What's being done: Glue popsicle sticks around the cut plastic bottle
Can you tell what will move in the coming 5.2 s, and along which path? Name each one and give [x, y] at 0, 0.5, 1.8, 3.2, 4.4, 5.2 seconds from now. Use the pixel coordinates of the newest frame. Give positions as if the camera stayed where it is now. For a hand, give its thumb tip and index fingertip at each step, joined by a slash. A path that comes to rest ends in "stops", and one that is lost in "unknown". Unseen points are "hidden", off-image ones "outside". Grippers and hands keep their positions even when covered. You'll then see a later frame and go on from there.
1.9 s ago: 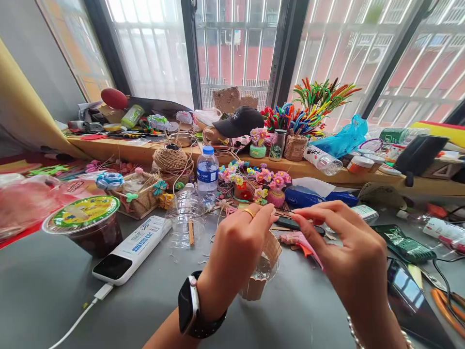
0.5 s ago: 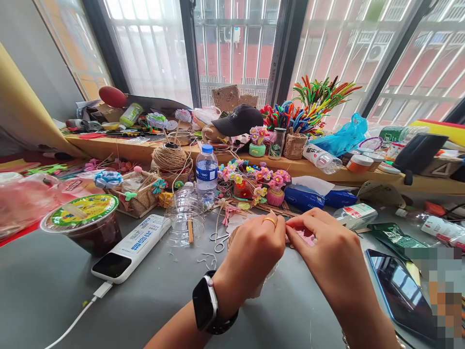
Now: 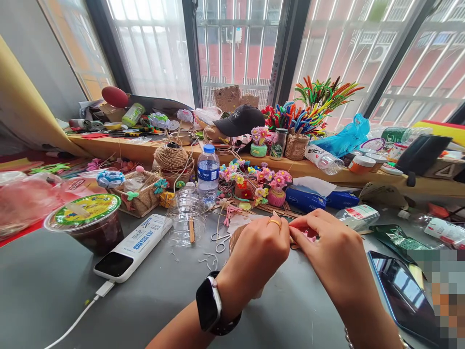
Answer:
wooden popsicle stick: [288, 224] [287, 223] [285, 219] [289, 209] [292, 198] [298, 287]
left hand: [277, 230]/[282, 233] [280, 227]/[282, 230] [280, 224]/[285, 223] [280, 215]/[286, 202] [281, 259]/[269, 243] [267, 247]/[248, 246]
right hand: [292, 226]/[291, 232] [291, 226]/[289, 230] [289, 224]/[287, 232] [306, 218]/[305, 218] [315, 207]/[317, 204] [304, 241]/[309, 250]

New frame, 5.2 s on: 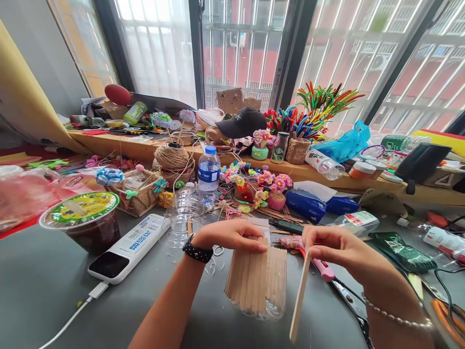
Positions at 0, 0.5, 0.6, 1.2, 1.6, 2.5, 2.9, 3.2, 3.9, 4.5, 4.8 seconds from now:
cut plastic bottle covered with popsicle sticks: [256, 278] [260, 292] stops
wooden popsicle stick: [300, 295] [278, 297] [278, 295] [277, 294] stops
left hand: [269, 252]/[249, 250] [283, 264]/[258, 252] [284, 264]/[259, 253] [281, 259]/[261, 257] [282, 275]/[262, 262] [284, 276]/[262, 263] [285, 280]/[259, 258] [285, 280]/[259, 257] [285, 286]/[261, 260] stops
right hand: [307, 247]/[311, 256] [286, 254]/[293, 262] [287, 254]/[291, 261] [284, 255]/[291, 259] [282, 255]/[290, 260] [281, 253]/[287, 257] [280, 253]/[288, 259] [280, 251]/[289, 257] [280, 252]/[287, 258] [280, 255]/[284, 258] [275, 259]/[283, 260]

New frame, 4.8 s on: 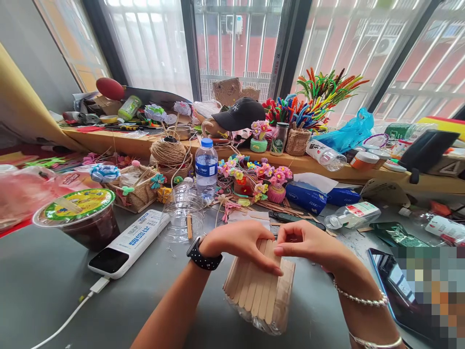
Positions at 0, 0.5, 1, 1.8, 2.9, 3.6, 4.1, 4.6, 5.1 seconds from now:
cut plastic bottle covered with popsicle sticks: [259, 285] [257, 284] [260, 251] [264, 252] [250, 257] [241, 286] [236, 280] stops
left hand: [284, 278]/[260, 256] [282, 277]/[261, 259] [275, 261]/[266, 255] [251, 220]/[246, 226] [237, 224]/[236, 231] [230, 244]/[228, 254] [222, 239]/[224, 246] stops
right hand: [273, 252]/[282, 252] [271, 250]/[281, 252] [277, 247]/[284, 251] [289, 244]/[305, 263] [292, 236]/[304, 244] [296, 216]/[294, 221] [261, 209]/[264, 203] unknown

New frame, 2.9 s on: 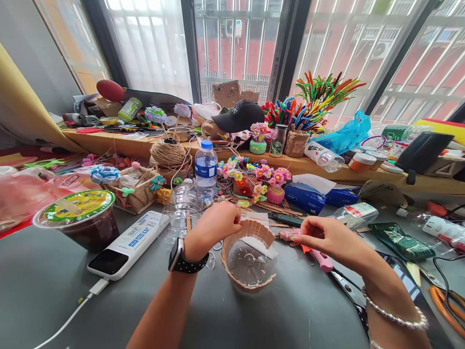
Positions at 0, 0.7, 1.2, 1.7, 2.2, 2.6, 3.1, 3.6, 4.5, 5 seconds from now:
cut plastic bottle covered with popsicle sticks: [249, 258] [240, 286] [235, 280] [235, 280] [236, 281] [237, 277] [243, 256] [244, 253] [248, 273] [248, 268]
wooden popsicle stick: hidden hidden hidden hidden [270, 202] [276, 201] [279, 210] [278, 227] [276, 247] [264, 249]
left hand: [237, 225]/[236, 232] [230, 244]/[227, 254] [221, 240]/[223, 247] [222, 242]/[221, 245] [223, 241]/[223, 246] [220, 249]/[218, 250] [234, 222]/[235, 228] [237, 258]/[240, 239] [257, 248]/[239, 247] [258, 247]/[235, 237]
right hand: [291, 236]/[302, 245] [294, 217]/[293, 222] [261, 210]/[263, 204] unknown

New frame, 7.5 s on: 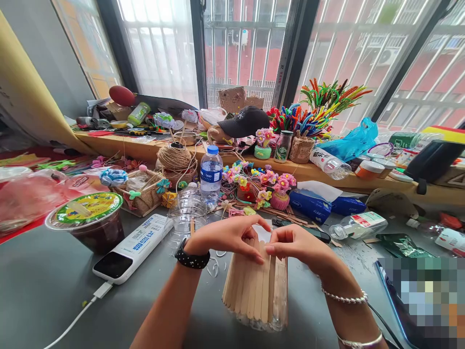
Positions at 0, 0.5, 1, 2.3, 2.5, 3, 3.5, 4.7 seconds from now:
cut plastic bottle covered with popsicle sticks: [256, 281] [256, 285] [255, 287] [238, 267] [237, 265] [235, 263] [250, 286] [240, 283]
left hand: [267, 266]/[272, 234] [267, 275]/[278, 228] [272, 281]/[287, 230] [269, 312]/[270, 279] [270, 317]/[266, 278] [255, 289]/[268, 271] [263, 272]/[273, 229] [261, 311]/[261, 277]
right hand: [266, 252]/[275, 257] [265, 255]/[277, 261] [263, 253]/[275, 260] [267, 213]/[269, 208] unknown

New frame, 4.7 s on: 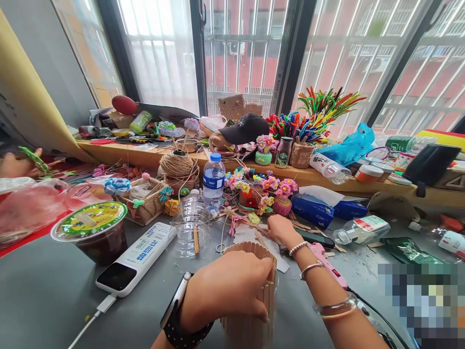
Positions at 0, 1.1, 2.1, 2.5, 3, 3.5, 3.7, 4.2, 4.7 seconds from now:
cut plastic bottle covered with popsicle sticks: [248, 294] [260, 241] [267, 257] [271, 263] [270, 264] [267, 264] [266, 263] [264, 257] [256, 244]
wooden popsicle stick: hidden [282, 213] [276, 244] [279, 249] [278, 256] [278, 257] [278, 259] [288, 238] [282, 259]
left hand: [271, 322]/[269, 287] [258, 199]/[252, 191] [266, 214]/[262, 187] [269, 220]/[269, 191] [267, 218]/[267, 189] [267, 219]/[267, 190] [268, 220]/[268, 192] [268, 217]/[268, 192] [266, 216]/[269, 199]
right hand: [264, 229]/[266, 223] [300, 223]/[289, 212] [285, 272]/[273, 226] [290, 294]/[276, 215] [290, 316]/[275, 217] [283, 314]/[269, 218] [282, 315]/[268, 221] [293, 275]/[291, 197] [278, 221]/[273, 208]

